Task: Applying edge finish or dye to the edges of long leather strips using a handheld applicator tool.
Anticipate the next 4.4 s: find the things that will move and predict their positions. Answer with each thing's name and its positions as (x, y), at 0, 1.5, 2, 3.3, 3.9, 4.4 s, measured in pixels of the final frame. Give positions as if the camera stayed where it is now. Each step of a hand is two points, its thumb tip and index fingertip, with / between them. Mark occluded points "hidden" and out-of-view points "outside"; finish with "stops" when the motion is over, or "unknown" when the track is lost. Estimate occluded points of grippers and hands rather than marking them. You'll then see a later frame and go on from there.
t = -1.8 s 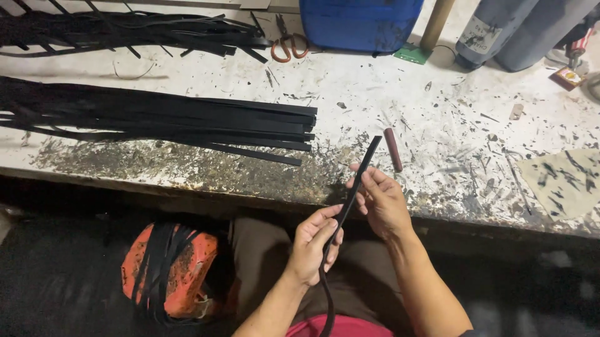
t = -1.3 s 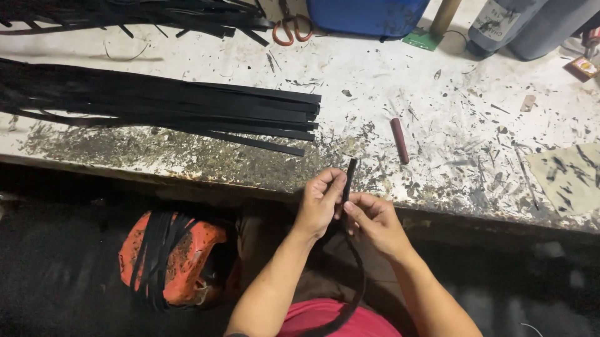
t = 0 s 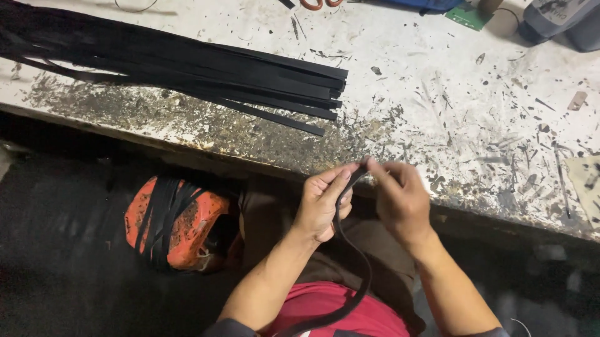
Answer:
long black leather strip: (359, 253) (358, 242) (360, 248) (346, 232) (348, 233) (351, 235)
reddish-brown stick applicator tool: hidden (398, 155) (360, 186) (402, 180) (396, 161) (352, 183)
right hand: (385, 175)/(369, 163) (400, 162)/(397, 142) (365, 192)/(356, 187) (394, 176)/(388, 161) (397, 160)/(392, 142) (363, 185)/(349, 180)

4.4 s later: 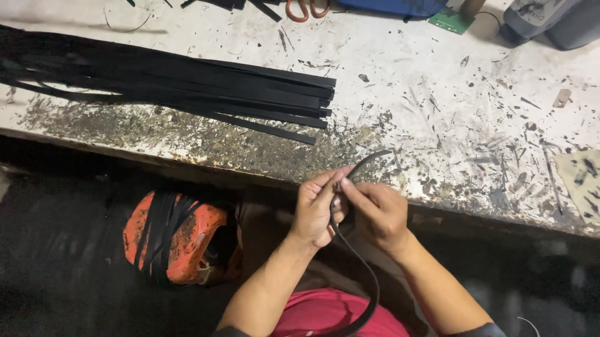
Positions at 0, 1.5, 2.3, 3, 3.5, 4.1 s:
long black leather strip: (347, 243) (340, 236) (346, 250) (345, 256) (340, 253) (336, 251)
reddish-brown stick applicator tool: (345, 192) (387, 173) (377, 194) (352, 210) (351, 209) (360, 202)
left hand: (342, 174)/(352, 167) (342, 177)/(349, 169) (349, 190)/(357, 184) (346, 195)/(357, 191) (347, 198)/(358, 194) (348, 199)/(359, 195)
right hand: (356, 193)/(343, 189) (379, 170)/(374, 152) (380, 196)/(372, 176) (362, 224)/(350, 204) (362, 223)/(352, 202) (371, 210)/(358, 193)

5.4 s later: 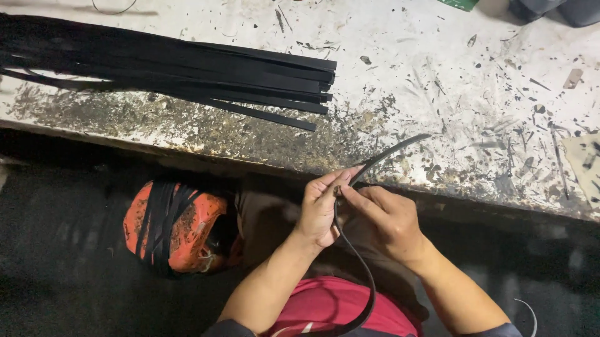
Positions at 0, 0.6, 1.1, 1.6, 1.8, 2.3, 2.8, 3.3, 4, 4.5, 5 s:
long black leather strip: (339, 230) (345, 215) (342, 220) (343, 219) (343, 221) (343, 220) (344, 207) (339, 211) (341, 209) (343, 203) (337, 205)
reddish-brown stick applicator tool: (341, 194) (402, 148) (369, 178) (351, 189) (382, 163) (389, 158) (396, 157) (364, 179) (343, 189) (375, 170) (378, 162)
left hand: (349, 172)/(361, 165) (356, 171)/(365, 159) (358, 173)/(367, 163) (359, 168)/(369, 155) (356, 171)/(365, 161) (354, 170)/(364, 158) (356, 172)/(366, 161) (353, 170)/(363, 160) (351, 167)/(359, 158) (352, 165)/(361, 159) (350, 175)/(360, 165)
right hand: (357, 201)/(340, 193) (390, 136)/(381, 126) (372, 181)/(362, 167) (361, 190)/(351, 180) (386, 165)/(374, 152) (389, 158)/(378, 143) (390, 149)/(379, 140) (367, 182)/(355, 169) (357, 194)/(346, 183) (362, 164)/(357, 159) (383, 167)/(373, 152)

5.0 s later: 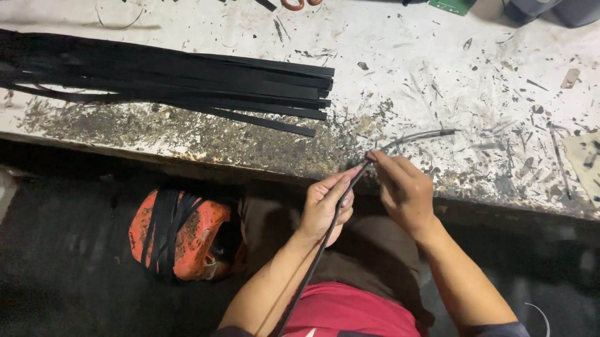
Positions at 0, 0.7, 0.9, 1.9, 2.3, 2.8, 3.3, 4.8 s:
long black leather strip: (337, 208) (342, 208) (343, 203) (349, 200) (347, 202) (353, 197) (362, 186) (364, 184)
reddish-brown stick applicator tool: (377, 164) (342, 198) (351, 190) (382, 165) (353, 195) (388, 164) (397, 153) (406, 150)
left hand: (350, 178)/(359, 168) (352, 174)/(359, 164) (351, 176)/(359, 167) (353, 185)/(362, 174) (352, 187)/(362, 177) (358, 178)/(367, 169) (370, 165)/(379, 157) (364, 177)/(373, 166)
right hand: (382, 168)/(372, 154) (354, 205)/(340, 196) (369, 189)/(356, 177) (383, 168)/(374, 159) (365, 205)/(353, 189) (386, 164)/(379, 160) (390, 148)/(382, 144) (392, 143)/(386, 137)

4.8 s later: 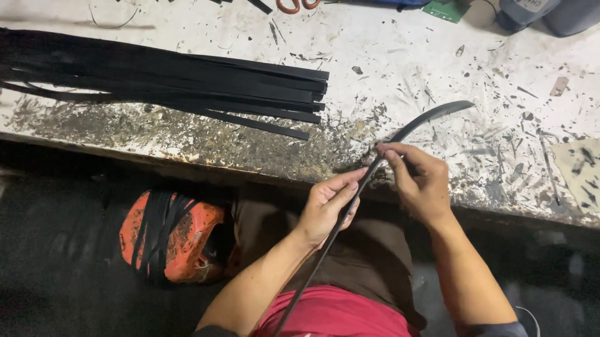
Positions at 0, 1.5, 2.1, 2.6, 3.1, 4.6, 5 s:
long black leather strip: (356, 191) (357, 191) (357, 178) (362, 180) (365, 168) (381, 155) (389, 153)
reddish-brown stick applicator tool: (397, 157) (375, 189) (342, 209) (378, 181) (376, 180) (379, 176) (361, 215)
right hand: (384, 151)/(378, 145) (363, 188)/(356, 172) (354, 216)/(339, 203) (377, 184)/(366, 169) (365, 176)/(356, 167) (365, 171)/(359, 165) (352, 216)/(343, 203)

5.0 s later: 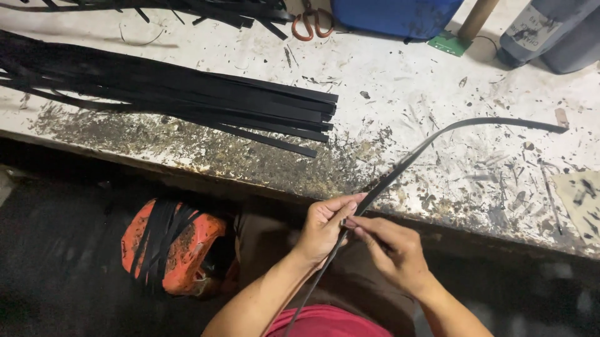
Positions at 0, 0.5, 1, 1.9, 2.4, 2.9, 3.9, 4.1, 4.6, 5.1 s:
long black leather strip: (394, 174) (398, 168) (404, 174) (413, 176) (413, 182) (405, 182) (407, 173) (402, 181) stops
reddish-brown stick applicator tool: (366, 232) (387, 201) (376, 209) (361, 231) (384, 207) (381, 198) (394, 193) (375, 218) (373, 222) (394, 198)
right hand: (357, 234)/(349, 220) (378, 198)/(371, 189) (365, 210)/(359, 201) (353, 234)/(346, 219) (373, 206)/(367, 192) (365, 191)/(358, 187) (383, 186)/(378, 181) (359, 214)/(354, 203) (357, 220)/(350, 206) (382, 193)/(374, 186)

